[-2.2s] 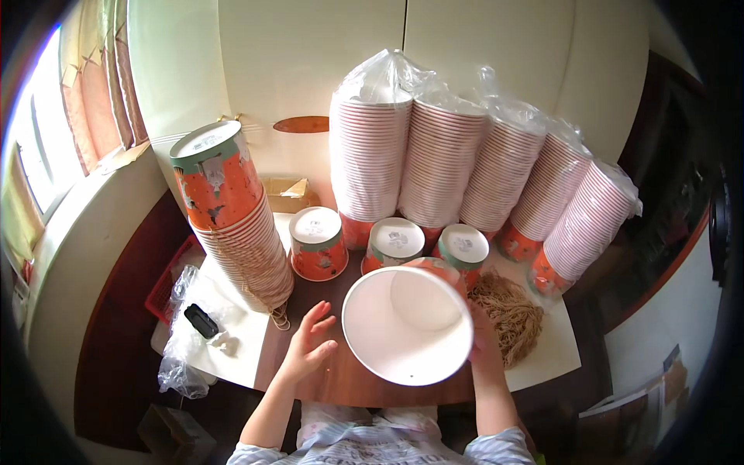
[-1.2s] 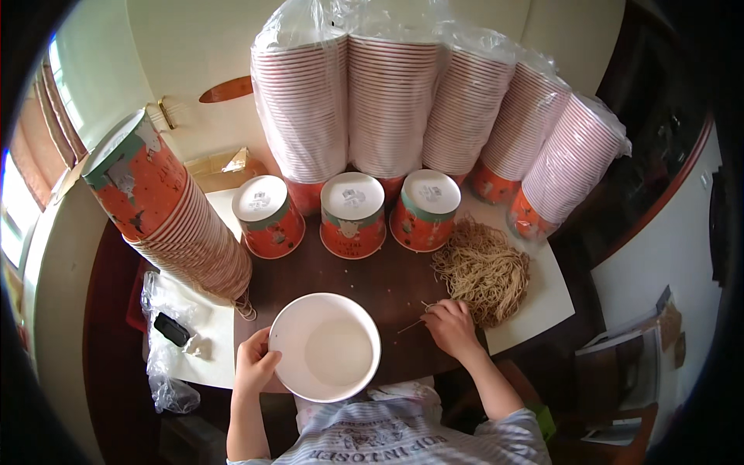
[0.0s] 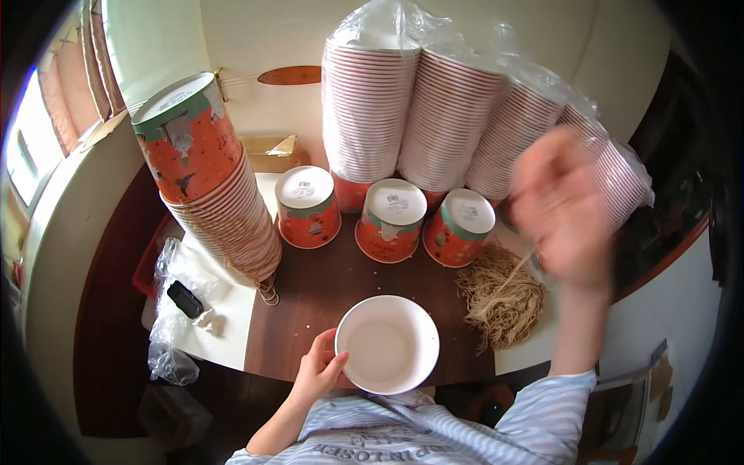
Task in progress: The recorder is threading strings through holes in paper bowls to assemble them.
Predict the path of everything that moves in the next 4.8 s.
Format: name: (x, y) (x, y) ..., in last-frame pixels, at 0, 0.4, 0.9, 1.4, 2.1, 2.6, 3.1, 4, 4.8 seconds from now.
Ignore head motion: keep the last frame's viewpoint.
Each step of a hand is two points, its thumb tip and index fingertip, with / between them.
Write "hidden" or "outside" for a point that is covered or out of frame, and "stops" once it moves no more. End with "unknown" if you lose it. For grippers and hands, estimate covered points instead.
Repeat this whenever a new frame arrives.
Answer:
piece of tan string: (511, 277) (425, 326) (424, 326) (422, 327) (421, 326) (421, 325) (344, 351) (339, 322) (339, 346)
left hand: (345, 354)/(336, 332) (353, 368)/(342, 339) (352, 367)/(342, 341) (352, 367)/(342, 341) (337, 361)/(337, 350) (338, 357)/(337, 350) (253, 346)/(257, 351) (339, 342)/(342, 343) (333, 349)/(330, 344)
right hand: (543, 176)/(535, 167) (358, 347)/(355, 340) (353, 346)/(354, 343) (352, 347)/(353, 344) (349, 348)/(347, 345) (348, 349)/(346, 345) (363, 357)/(362, 344) (362, 335)/(358, 328) (343, 377)/(351, 371)

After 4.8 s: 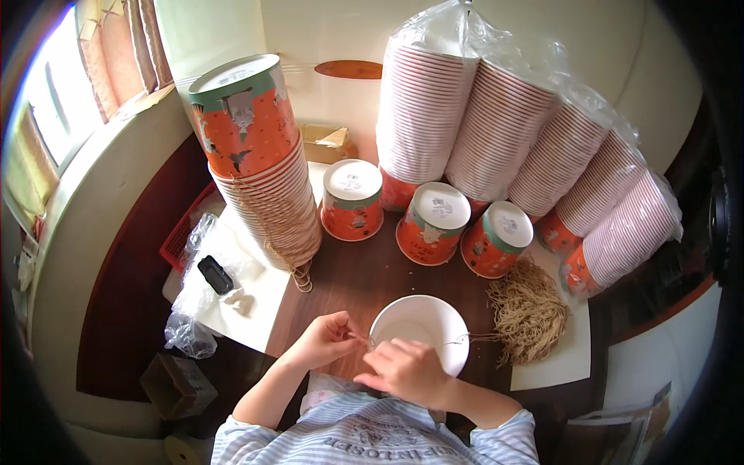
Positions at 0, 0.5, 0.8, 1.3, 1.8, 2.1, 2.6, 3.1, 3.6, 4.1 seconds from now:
left hand: (361, 342)/(358, 337) (368, 337)/(363, 327) (351, 346)/(348, 334) (354, 344)/(355, 336) (359, 343)/(364, 335) (360, 344)/(365, 337) (359, 348)/(361, 332) (366, 342)/(371, 325) (372, 343)/(369, 336) (348, 350)/(348, 340)
right hand: (366, 370)/(376, 365) (378, 345)/(379, 342) (379, 342)/(380, 339) (378, 345)/(378, 340) (378, 342)/(380, 338) (378, 342)/(379, 338) (392, 343)/(389, 326) (384, 345)/(384, 339) (386, 337)/(386, 334) (384, 348)/(385, 344)

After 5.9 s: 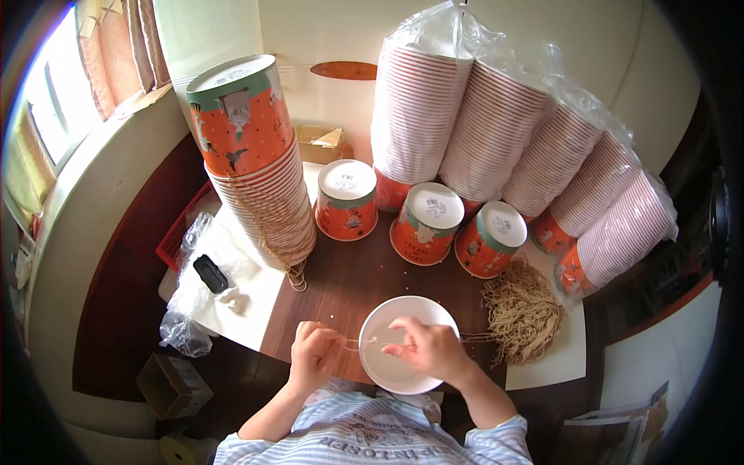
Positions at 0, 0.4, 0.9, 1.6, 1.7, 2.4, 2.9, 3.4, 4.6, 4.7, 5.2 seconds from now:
orange paper bowl with white interior: (409, 344) (409, 344) (409, 344) (413, 302) stops
piece of tan string: (363, 342) (374, 326) (357, 329) (378, 313) (382, 319) (380, 364) (378, 364) (376, 357) (383, 359) stops
left hand: (338, 341)/(336, 340) (340, 339)/(337, 339) (345, 342)/(343, 341) (364, 329)/(366, 327) (362, 332)/(363, 329) (368, 382)/(369, 376) (374, 387)/(371, 384) (373, 372)/(373, 371) (385, 335)/(385, 338) stops
right hand: (386, 349)/(396, 331) (483, 312)/(489, 301) (367, 335)/(368, 325) (389, 306)/(389, 301) (399, 311)/(400, 306) (374, 397)/(379, 391) (374, 395)/(381, 386) (371, 391)/(368, 386) (378, 400)/(378, 400) stops

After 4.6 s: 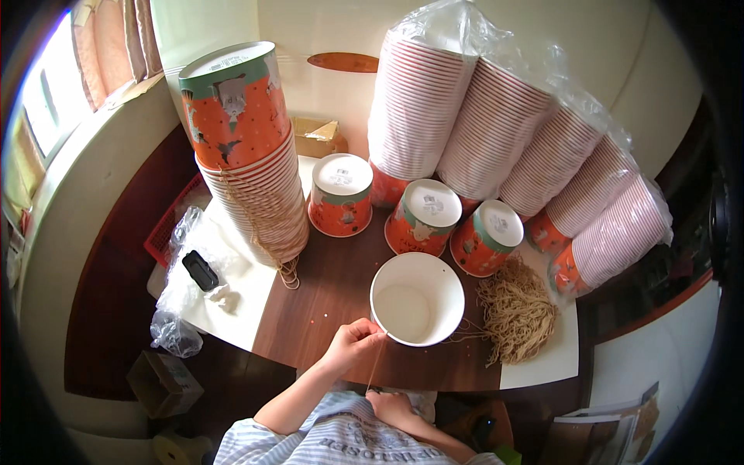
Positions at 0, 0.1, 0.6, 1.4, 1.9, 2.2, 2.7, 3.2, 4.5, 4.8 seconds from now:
orange paper bowl with white interior: (417, 299) (417, 299) (417, 299) (423, 301) (429, 331) (429, 331) (429, 331) (429, 331) (422, 329) (422, 328)
piece of tan string: (378, 358) (378, 360) (381, 362) (441, 376) (468, 357) (465, 358) (469, 359) (443, 362) (412, 298) (412, 297)
left hand: (382, 334)/(382, 337) (383, 334)/(382, 337) (386, 335)/(385, 335) (364, 313)/(379, 304) (419, 392)/(422, 367) (431, 376)/(438, 354) (433, 368)/(443, 351) (419, 351)/(415, 346) (386, 289)/(396, 286) (387, 289)/(396, 286)
right hand: (373, 399)/(372, 399) (375, 399)/(373, 398) (375, 398)/(374, 397) (513, 391)/(510, 391) (513, 335)/(502, 311) (513, 335)/(498, 309) (523, 338)/(506, 311) (462, 359)/(470, 347) (412, 297)/(414, 296) (410, 297)/(412, 297)

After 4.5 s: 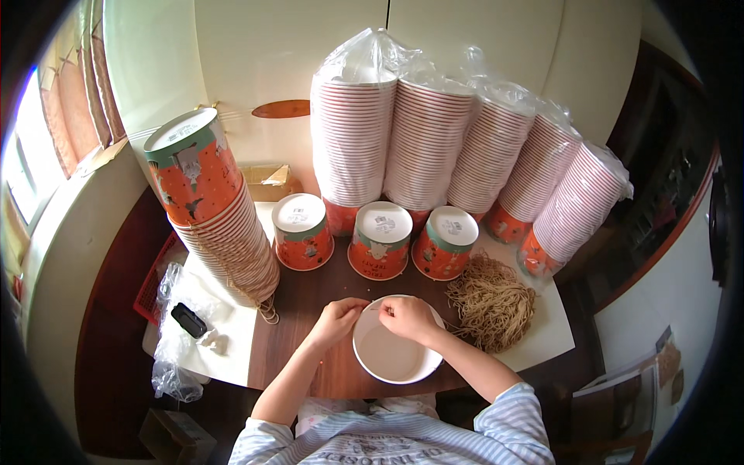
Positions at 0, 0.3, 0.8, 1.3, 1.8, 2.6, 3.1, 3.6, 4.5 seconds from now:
orange paper bowl with white interior: (399, 338) (398, 337) (403, 340) (404, 335) (395, 334) (376, 329) stops
piece of tan string: (382, 312) (382, 311) (376, 314) (382, 326) (369, 331) (345, 333) stops
left hand: (357, 309)/(367, 304) (358, 308)/(367, 304) (361, 318)/(367, 310) (352, 349)/(357, 333) (346, 342)/(348, 333) (331, 330)/(334, 324) (342, 337)/(346, 338) (334, 338)/(339, 340) (334, 349)/(328, 339)
right hand: (382, 310)/(384, 310) (381, 311)/(383, 311) (374, 315)/(373, 313) (367, 333)/(365, 331) (359, 335)/(355, 333) (362, 335)/(354, 328) (354, 340)/(355, 334) (349, 341)/(344, 329) (343, 353)/(341, 331)

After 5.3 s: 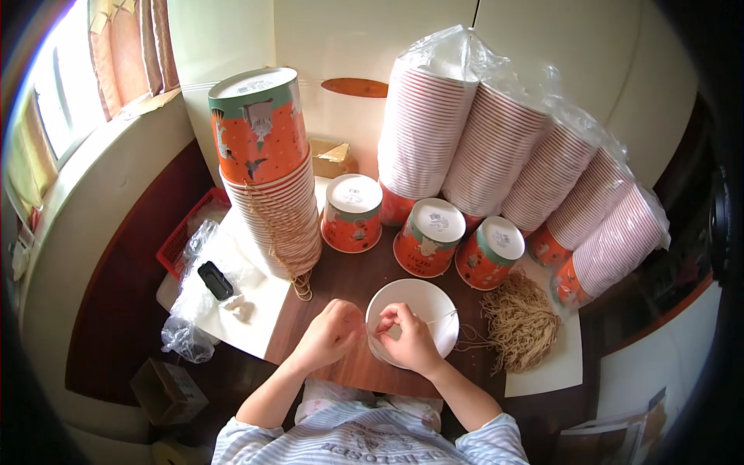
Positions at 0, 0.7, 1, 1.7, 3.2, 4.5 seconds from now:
right hand: (376, 332)/(386, 315) (376, 333)/(383, 319) (376, 330)/(385, 316) (375, 330)/(386, 318) (372, 337)/(375, 334) (375, 336)/(378, 332)

